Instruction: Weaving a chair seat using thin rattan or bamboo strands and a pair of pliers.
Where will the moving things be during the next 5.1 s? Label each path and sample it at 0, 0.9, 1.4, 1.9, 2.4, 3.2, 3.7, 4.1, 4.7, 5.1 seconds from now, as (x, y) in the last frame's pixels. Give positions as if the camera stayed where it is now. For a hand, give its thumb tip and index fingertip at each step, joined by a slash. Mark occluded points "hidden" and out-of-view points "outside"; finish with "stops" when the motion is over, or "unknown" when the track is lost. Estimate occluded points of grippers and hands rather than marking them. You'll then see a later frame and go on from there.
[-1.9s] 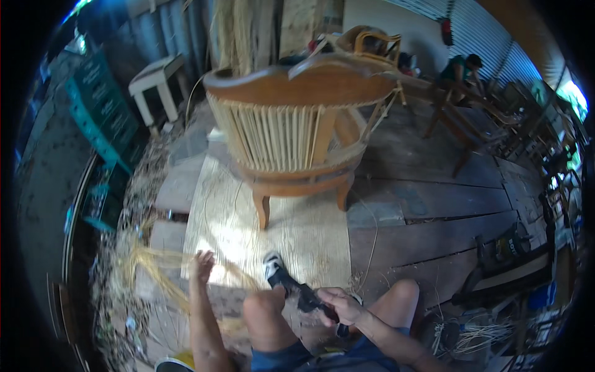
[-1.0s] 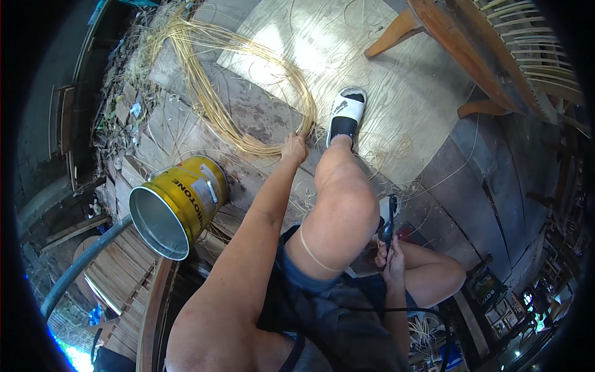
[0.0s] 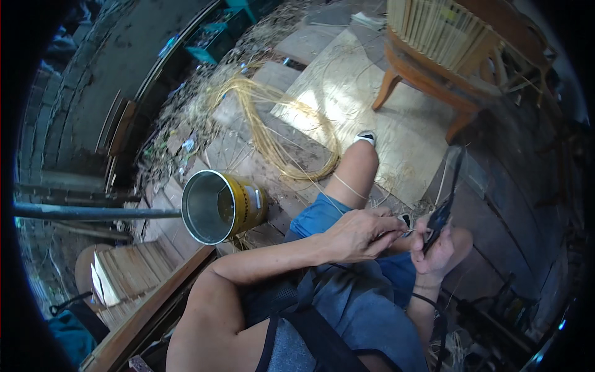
black metal spokeshave: (440, 217) (482, 228) (532, 270) (547, 264) (448, 238) (499, 212) (513, 216) (483, 234) (562, 293) (469, 210)
thin rattan strand: (372, 205) (479, 223) (467, 235) (464, 227) (441, 220) (439, 227) (440, 225) (418, 278) (473, 179) (447, 217)
left hand: (381, 231)/(394, 222) (451, 231)/(451, 231) (376, 195)/(370, 194) (371, 186)/(369, 180) (421, 224)/(424, 226) (390, 227)/(386, 231) (369, 219)/(366, 222) (413, 198)/(415, 190) (353, 100)/(352, 99) (443, 200)/(442, 207)
right hand: (457, 221)/(436, 212) (488, 244)/(478, 229) (536, 268)/(534, 267) (543, 265)/(543, 260) (457, 248)/(445, 239) (503, 224)/(491, 215) (519, 228)/(508, 218) (494, 237)/(481, 237) (563, 294)/(560, 289) (486, 222)/(471, 212)

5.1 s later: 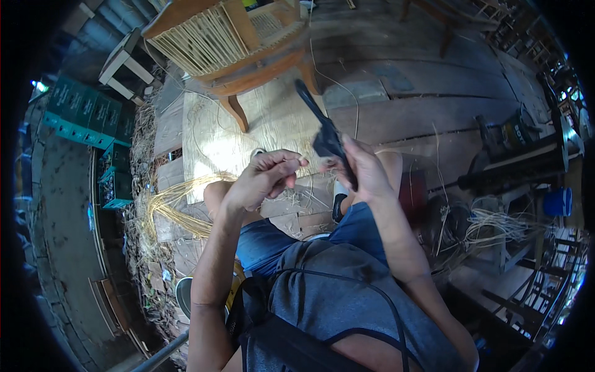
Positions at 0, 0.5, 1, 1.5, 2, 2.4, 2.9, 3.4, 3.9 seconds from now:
black metal spokeshave: (328, 139) (399, 68) (356, 94) (339, 177) (306, 188) (301, 186) (321, 144) (314, 144) (325, 149)
thin rattan strand: (312, 166) (321, 144) (326, 146) (312, 155) (308, 207) (307, 199) (301, 195) (320, 161) (318, 178)
left hand: (292, 159)/(301, 163) (258, 194)/(259, 200) (293, 177)/(287, 158) (309, 162)/(315, 153) (313, 199)/(309, 193) (307, 204)/(301, 210) (264, 246)/(263, 249) (303, 182)/(300, 175) (305, 195)/(301, 198)
right hand: (354, 131)/(335, 138) (416, 67)/(396, 72) (374, 93)/(357, 106) (350, 176)/(354, 171) (321, 190)/(325, 197) (314, 188)/(319, 199) (338, 142)/(333, 157) (332, 148)/(334, 160) (341, 150)/(338, 167)

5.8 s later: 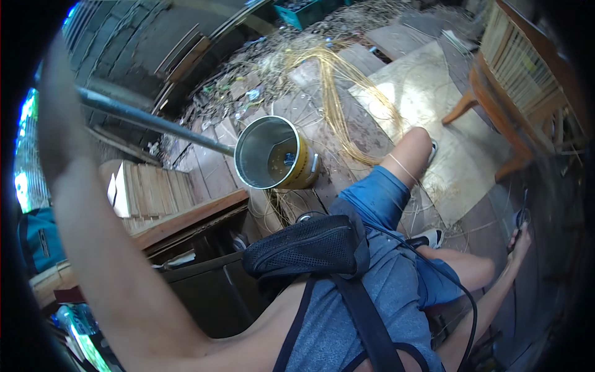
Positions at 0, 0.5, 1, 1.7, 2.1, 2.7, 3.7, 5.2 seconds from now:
black metal spokeshave: (522, 219) (500, 223) (494, 221) (493, 233) (494, 231) (472, 210) (456, 240) (461, 230)
thin rattan strand: hidden (133, 112) (297, 171) (239, 44) (267, 208) hidden hidden hidden
right hand: (527, 222)/(519, 229) (503, 227)/(497, 233) (501, 223)/(496, 229) (499, 236)/(491, 242) (498, 232)/(492, 239) (476, 217)/(463, 220) (464, 245)/(456, 246) (468, 237)/(460, 241)

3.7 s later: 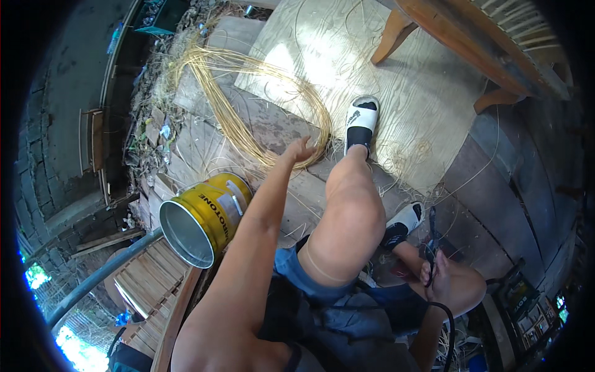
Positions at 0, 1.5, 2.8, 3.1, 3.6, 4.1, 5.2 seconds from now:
black metal spokeshave: (432, 246) (433, 246) (526, 346) (528, 328) (485, 338) (546, 321) hidden
thin rattan strand: hidden (230, 165) (510, 311) (538, 258) (451, 341) (476, 323) (507, 346)
left hand: (317, 146)/(309, 136) (204, 169)/(202, 165) (201, 123)/(204, 112) (386, 277)/(411, 245) (463, 340)/(465, 331) (366, 294)/(355, 284) (494, 353)/(517, 328)
right hand: (443, 252)/(433, 254) (445, 252)/(434, 258) (529, 342)/(532, 339) (528, 334)/(534, 322) (490, 349)/(483, 333) (543, 333)/(546, 317) unknown

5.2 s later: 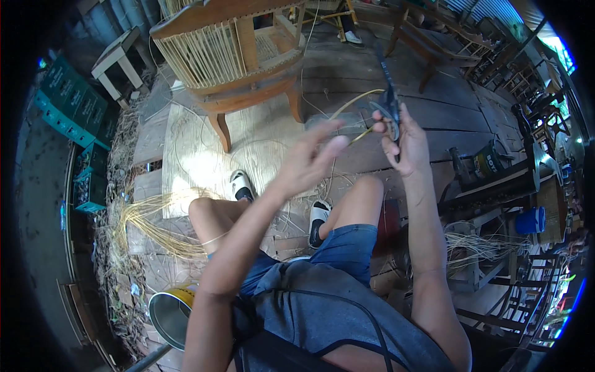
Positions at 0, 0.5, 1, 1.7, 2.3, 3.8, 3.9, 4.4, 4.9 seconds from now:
black metal spokeshave: (390, 104) (438, 96) (380, 122) (366, 124) (414, 118) (371, 117) (427, 81) (501, 71) (393, 136)
thin rattan strand: (358, 137) (347, 135) (280, 174) (312, 158) (332, 150) (325, 140) (335, 136) (427, 93) (313, 92)
left hand: (343, 146)/(340, 128) (244, 177)/(242, 177) (258, 181)/(260, 178) (274, 171)/(272, 173) (263, 168)/(268, 165) (268, 191)/(269, 191) (228, 199)/(228, 199) (152, 219)/(150, 222) (222, 187)/(228, 177)
right hand: (407, 106)/(384, 106) (450, 102)/(434, 97) (393, 123)/(375, 131) (385, 126)/(364, 129) (427, 122)/(411, 127) (386, 117)/(368, 116) (436, 85)/(420, 81) (506, 74)/(496, 72) (404, 131)/(396, 142)

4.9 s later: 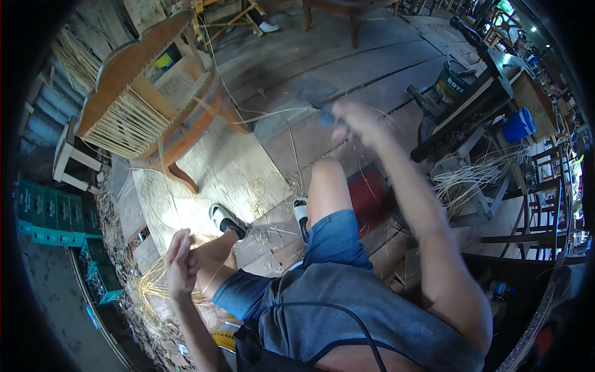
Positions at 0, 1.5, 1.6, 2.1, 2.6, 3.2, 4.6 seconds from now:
black metal spokeshave: (327, 115) (246, 240) (244, 238) (248, 186) (244, 189) (267, 184) (286, 167)
thin rattan strand: (223, 118) (258, 247) (257, 247) (253, 251) (247, 225) (270, 224) (280, 221)
left hand: (189, 243)/(191, 232) (257, 252)/(259, 254) (257, 257)/(258, 260) (246, 314)/(249, 316) (237, 261)/(228, 247) (261, 258)/(266, 260) (266, 252)/(266, 260)
right hand: (336, 106)/(334, 119) (258, 236)/(269, 240) (257, 227)/(268, 234) (259, 177)/(267, 193) (257, 184)/(265, 194) (274, 187)/(278, 198) (300, 163)/(302, 177)

